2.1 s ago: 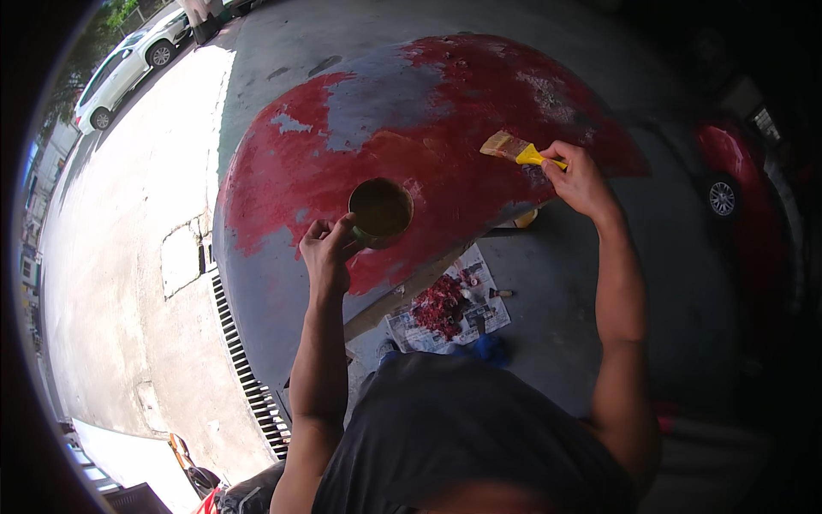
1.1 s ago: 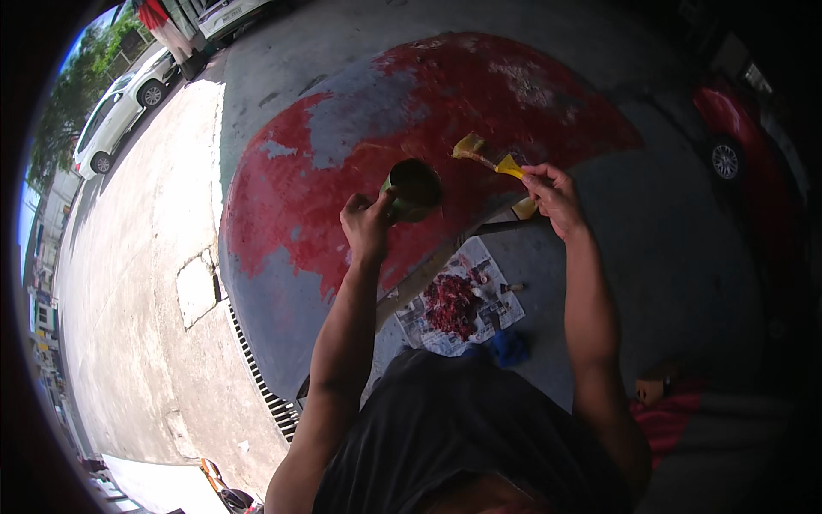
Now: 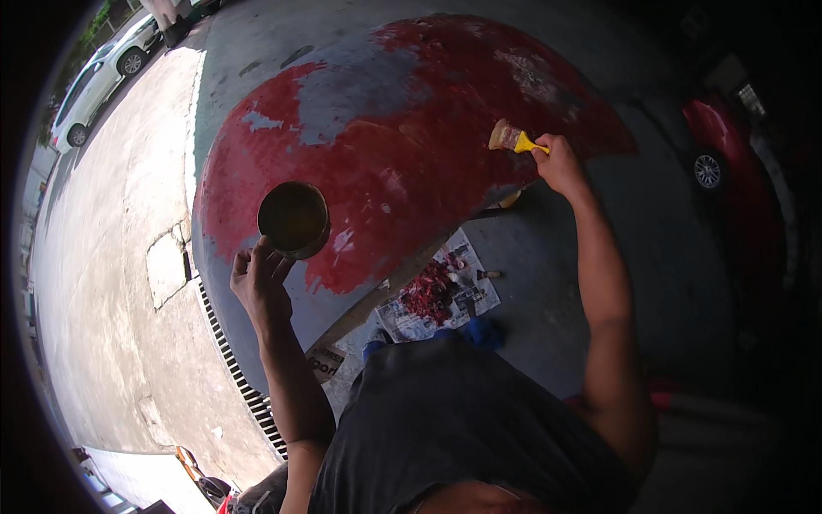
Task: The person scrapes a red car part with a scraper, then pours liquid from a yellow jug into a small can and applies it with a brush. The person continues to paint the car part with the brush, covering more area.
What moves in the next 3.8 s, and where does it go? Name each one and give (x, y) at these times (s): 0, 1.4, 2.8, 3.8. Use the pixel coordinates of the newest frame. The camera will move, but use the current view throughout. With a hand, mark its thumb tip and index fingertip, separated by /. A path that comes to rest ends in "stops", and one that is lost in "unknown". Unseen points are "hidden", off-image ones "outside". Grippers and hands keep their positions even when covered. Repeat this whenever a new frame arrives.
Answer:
small green metal can: (293, 220) (350, 221) (298, 224) (210, 292)
yellow-handled paintbrush: (519, 140) (483, 173) (396, 146) (387, 127)
left hand: (260, 238)/(260, 251) (321, 219)/(320, 235) (276, 232)/(274, 246) (195, 319)/(198, 327)
right hand: (539, 150)/(538, 142) (499, 182)/(496, 176) (434, 151)/(429, 151) (400, 134)/(401, 124)

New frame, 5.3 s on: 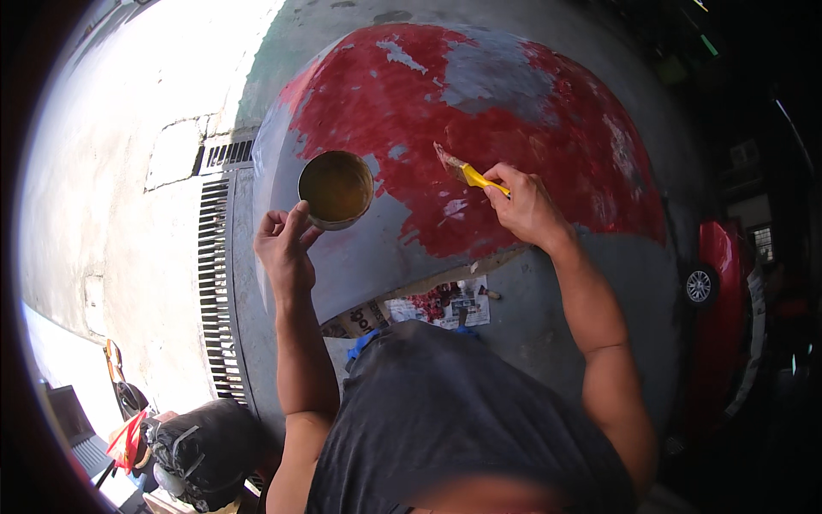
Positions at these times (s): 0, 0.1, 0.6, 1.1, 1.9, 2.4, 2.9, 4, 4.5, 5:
small green metal can: (335, 190) (339, 190) (392, 191) (452, 195) (351, 182) (295, 199) (286, 201) (307, 203) (328, 196) (328, 194)
yellow-handled paintbrush: (469, 173) (461, 150) (543, 175) (485, 205) (452, 169) (413, 154) (405, 136) (449, 119) (409, 157) (399, 186)
left hand: (299, 201)/(292, 221) (305, 201)/(296, 221) (358, 191)/(343, 206) (438, 199)/(415, 203) (323, 188)/(313, 206) (262, 222)/(258, 236) (252, 228)/(249, 240) (273, 226)/(270, 245) (291, 213)/(285, 232) (291, 213)/(283, 226)
right hand: (491, 188)/(487, 179) (483, 168)/(479, 165) (564, 188)/(563, 189) (499, 209)/(501, 201) (471, 185)/(472, 176) (434, 181)/(432, 174) (425, 158)/(424, 150) (457, 134)/(456, 125) (432, 175)/(431, 168) (423, 206)/(420, 200)

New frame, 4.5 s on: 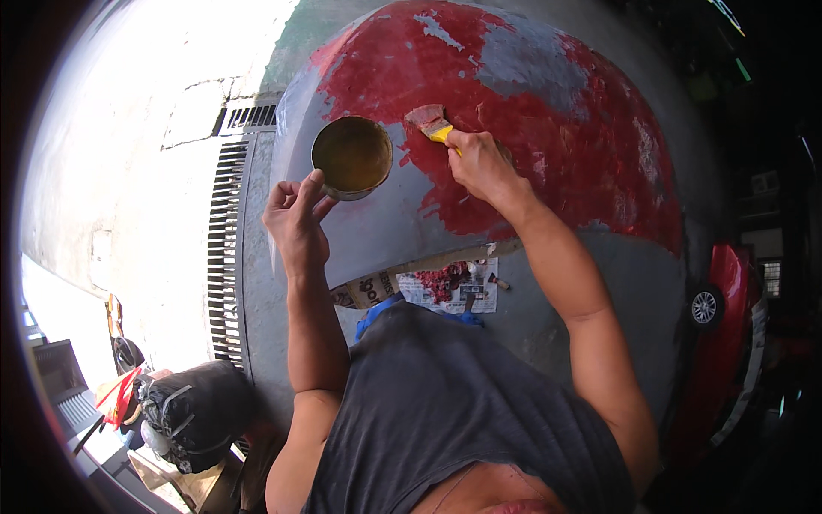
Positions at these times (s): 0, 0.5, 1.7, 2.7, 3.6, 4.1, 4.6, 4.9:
small green metal can: (352, 158) (352, 156) (465, 180) (425, 146) (363, 125) stops
yellow-handled paintbrush: (438, 130) (425, 157) (514, 198) (508, 191) (497, 202) (463, 218) (477, 233) (439, 175)
left hand: (311, 171)/(303, 191) (312, 171)/(301, 184) (444, 179)/(423, 187) (395, 133)/(377, 143) (325, 120)/(317, 128) stops
right hand: (460, 151)/(459, 144) (447, 180)/(445, 174) (531, 223)/(531, 208) (523, 211)/(526, 202) (521, 203)/(521, 205) (488, 228)/(489, 221) (490, 240)/(491, 236) (459, 192)/(461, 187)

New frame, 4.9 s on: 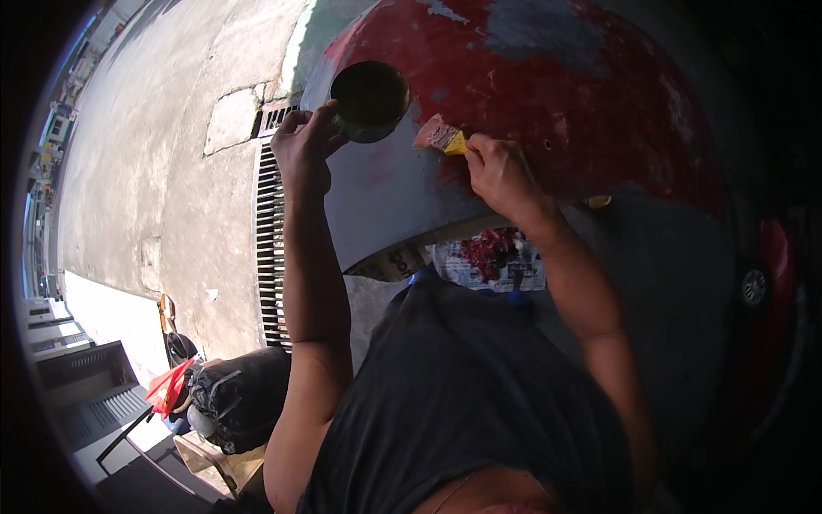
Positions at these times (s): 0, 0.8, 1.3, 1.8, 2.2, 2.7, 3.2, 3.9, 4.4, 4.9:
small green metal can: (369, 102) (372, 102) (367, 106) (379, 104) (394, 101) (404, 97) (414, 100) (409, 103) (425, 102) (493, 120)
yellow-handled paintbrush: (452, 141) (482, 204) (476, 178) (492, 199) (539, 188) (570, 210) (568, 246) (572, 210) (586, 187) (634, 168)
left hand: (329, 103)/(324, 116) (331, 105)/(331, 114) (329, 108)/(323, 122) (337, 104)/(338, 111) (352, 99)/(351, 105) (362, 95)/(362, 99) (373, 96)/(372, 101) (369, 101)/(364, 110) (383, 98)/(383, 103) (462, 107)/(450, 116)
right hand: (474, 156)/(477, 152) (507, 211)/(509, 209) (496, 192)/(499, 188) (516, 218)/(518, 211) (555, 217)/(556, 207) (576, 235)/(578, 230) (574, 267)/(578, 258) (576, 231)/(571, 242) (596, 202)/(594, 203) (645, 195)/(644, 190)

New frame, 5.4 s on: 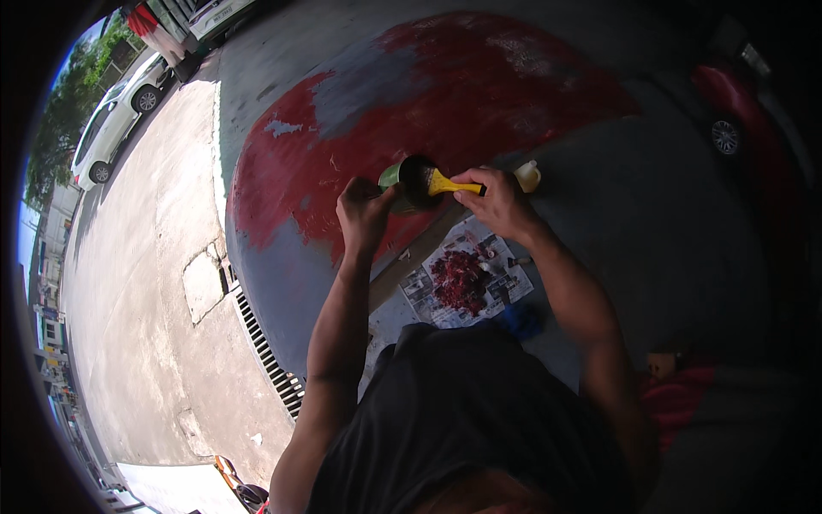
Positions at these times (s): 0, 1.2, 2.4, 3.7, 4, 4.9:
small green metal can: (411, 184) (334, 184) (325, 191) (370, 179) (403, 170) (386, 168)
yellow-handled paintbrush: (439, 182) (447, 201) (506, 166) (505, 167) (467, 162) (507, 139)
left hand: (395, 187)/(378, 195) (308, 197)/(310, 203) (302, 207)/(301, 210) (341, 182)/(338, 191) (379, 173)/(369, 184) (366, 171)/(359, 185)
right hand: (457, 192)/(452, 179) (475, 211)/(477, 211) (514, 179)/(515, 173) (518, 184)/(515, 180) (492, 172)/(492, 166) (523, 151)/(525, 144)

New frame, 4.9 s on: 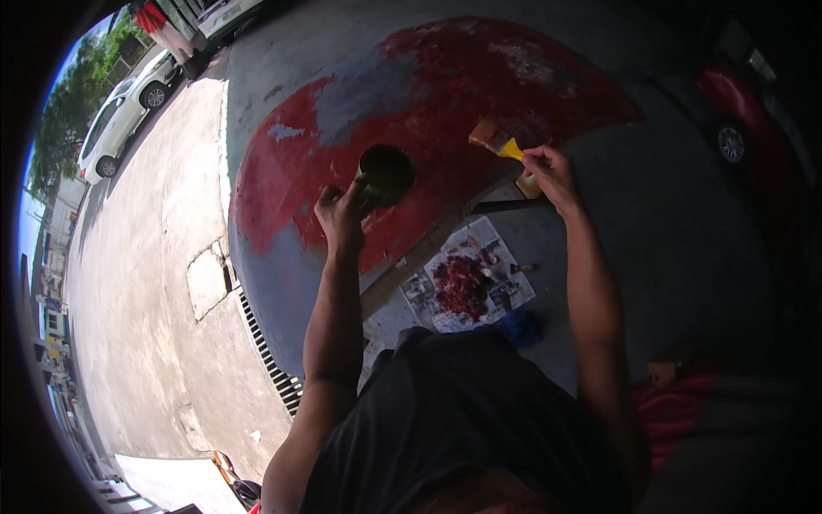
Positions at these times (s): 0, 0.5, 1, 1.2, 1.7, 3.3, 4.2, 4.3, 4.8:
small green metal can: (384, 176) (344, 178) (328, 178) (314, 181) (270, 213) (257, 227) (311, 180) (330, 167) (393, 145)
yellow-handled paintbrush: (507, 148) (487, 147) (439, 172) (402, 209) (402, 220) (374, 140) (395, 113) (394, 131) (426, 149)
left hand: (363, 178)/(357, 192) (317, 186)/(319, 199) (301, 187)/(301, 201) (286, 193)/(289, 204) (244, 230)/(250, 232) (236, 248)/(239, 257) (290, 187)/(285, 203) (313, 175)/(307, 189) (377, 150)/(368, 161)
right hand: (523, 160)/(526, 153) (491, 156)/(490, 146) (472, 172)/(468, 166) (433, 219)/(417, 214) (428, 223)/(418, 217) (379, 138)/(381, 136) (418, 118)/(420, 114) (417, 129)/(418, 123) (442, 154)/(440, 150)

